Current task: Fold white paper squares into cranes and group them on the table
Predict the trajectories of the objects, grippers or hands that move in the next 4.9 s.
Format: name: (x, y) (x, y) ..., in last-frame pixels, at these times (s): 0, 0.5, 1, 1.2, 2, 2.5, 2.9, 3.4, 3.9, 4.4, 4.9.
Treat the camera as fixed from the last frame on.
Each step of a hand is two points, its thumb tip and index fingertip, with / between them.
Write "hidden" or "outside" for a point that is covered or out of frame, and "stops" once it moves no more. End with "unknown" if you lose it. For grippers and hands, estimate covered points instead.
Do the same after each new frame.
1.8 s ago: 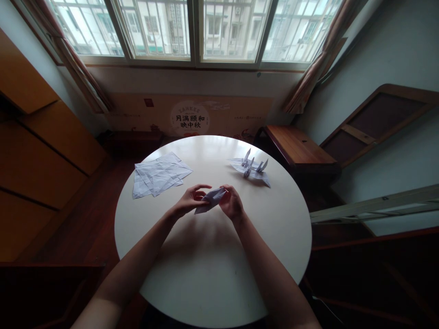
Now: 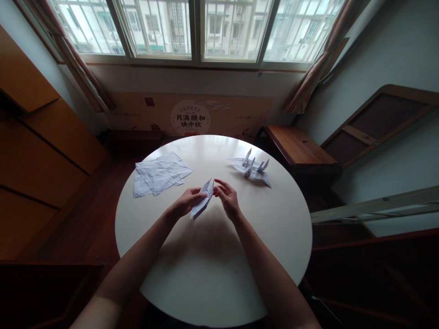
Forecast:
white paper crane: (203, 198) (204, 202) (202, 202) (202, 203) (199, 201) (197, 199) (199, 202) (211, 189) (208, 190) (213, 193) (215, 191)
left hand: (208, 196)/(210, 194) (209, 201)/(211, 199) (209, 201)/(210, 197) (209, 195)/(210, 195) (208, 191)/(207, 193) (205, 189)/(203, 191) (208, 191)/(206, 192) (209, 189)/(203, 187) (211, 194)/(209, 188) (211, 195)/(210, 197) (212, 194)/(212, 196)
right hand: (215, 187)/(214, 180) (213, 193)/(214, 188) (213, 192)/(213, 190) (213, 193)/(213, 193) (209, 192)/(207, 190) (212, 189)/(213, 187) (209, 191)/(209, 193) (224, 185)/(222, 186) (224, 184)/(223, 181) (215, 186)/(213, 188) (220, 184)/(218, 188)

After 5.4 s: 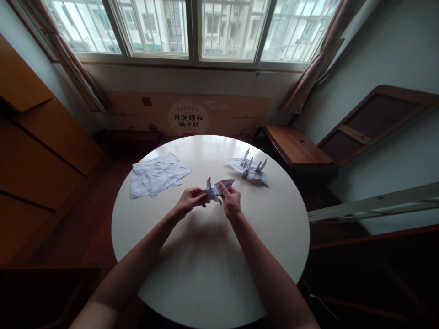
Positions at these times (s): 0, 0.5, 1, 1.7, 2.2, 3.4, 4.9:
white paper crane: (214, 192) (212, 192) (213, 192) (216, 191) (217, 187) (219, 183) (250, 175)
left hand: (209, 195)/(209, 196) (208, 197)/(207, 197) (208, 197)/(208, 197) (206, 195)/(206, 198) (202, 191)/(203, 190) (197, 189)/(198, 186) (170, 183)/(172, 182)
right hand: (220, 183)/(219, 186) (220, 184)/(218, 186) (220, 184)/(219, 186) (225, 181)/(224, 184) (232, 180)/(230, 185) (222, 187)/(220, 184) (233, 185)/(228, 182)

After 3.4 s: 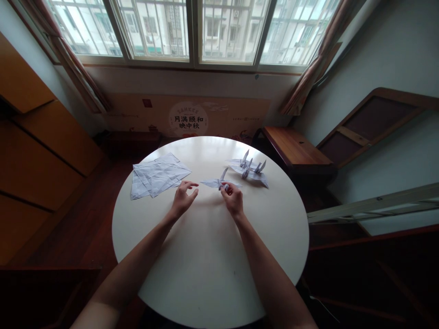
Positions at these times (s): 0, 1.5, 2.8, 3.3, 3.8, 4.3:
white paper crane: (219, 184) (250, 176) stops
creased white paper square: (162, 174) (162, 173) (208, 195) stops
left hand: (198, 190)/(199, 186) (171, 183)/(172, 183) (208, 203)/(203, 187) (190, 190)/(189, 184) (192, 193)/(189, 187) (193, 191)/(189, 187)
right hand: (222, 187)/(221, 184) (233, 186)/(228, 182) (212, 197)/(217, 185) (214, 195)/(217, 185) (226, 192)/(232, 187) (225, 192)/(232, 186)

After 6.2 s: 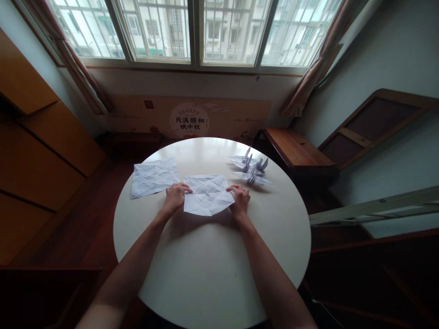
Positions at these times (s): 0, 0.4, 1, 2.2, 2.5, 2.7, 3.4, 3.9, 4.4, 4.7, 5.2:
creased white paper square: (208, 195) (209, 187) (208, 187) (205, 186) (206, 187) (206, 187) (206, 188) (205, 187) (204, 186) (202, 186) (204, 189)
left hand: (183, 192)/(193, 192) (193, 193)/(193, 194) (189, 189)/(187, 175) (203, 202)/(206, 195) (203, 201)/(206, 196) (202, 201)/(205, 197) (202, 200)/(202, 200) (200, 198)/(200, 197) (202, 199)/(205, 198) (200, 197)/(202, 198) (200, 197)/(206, 188)
right hand: (229, 192)/(226, 192) (232, 190)/(228, 189) (231, 193)/(231, 185) (214, 199)/(213, 196) (215, 198)/(213, 196) (215, 198)/(213, 197) (215, 197)/(214, 198) (214, 200)/(213, 197) (210, 200)/(211, 203) (217, 198)/(212, 191) (222, 194)/(220, 187)

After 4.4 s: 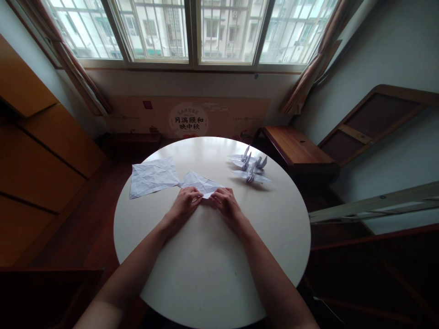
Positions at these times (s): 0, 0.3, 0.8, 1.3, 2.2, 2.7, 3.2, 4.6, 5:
left hand: (202, 199)/(204, 198) (200, 196)/(201, 197) (200, 197)/(205, 188) (203, 199)/(208, 195) (205, 200)/(208, 196) (197, 193)/(203, 185) (190, 181)/(191, 174) (197, 194)/(203, 189) (197, 195)/(203, 189)
right hand: (210, 199)/(210, 202) (216, 197)/(212, 190) (222, 193)/(219, 186) (219, 194)/(216, 192) (213, 196)/(208, 191) (222, 189)/(226, 174) (223, 186)/(225, 176) (214, 197)/(212, 193) (215, 198)/(212, 193)

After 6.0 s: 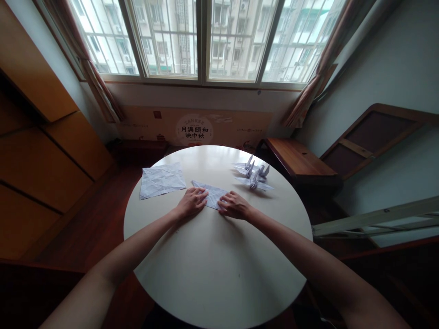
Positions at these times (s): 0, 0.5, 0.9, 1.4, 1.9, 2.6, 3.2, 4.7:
right hand: (220, 211)/(219, 207) (226, 203)/(217, 196) (227, 198)/(219, 195) (223, 191)/(220, 188) (218, 190)/(218, 190) (208, 209)/(205, 204) (227, 198)/(223, 195) (211, 190)/(212, 185)

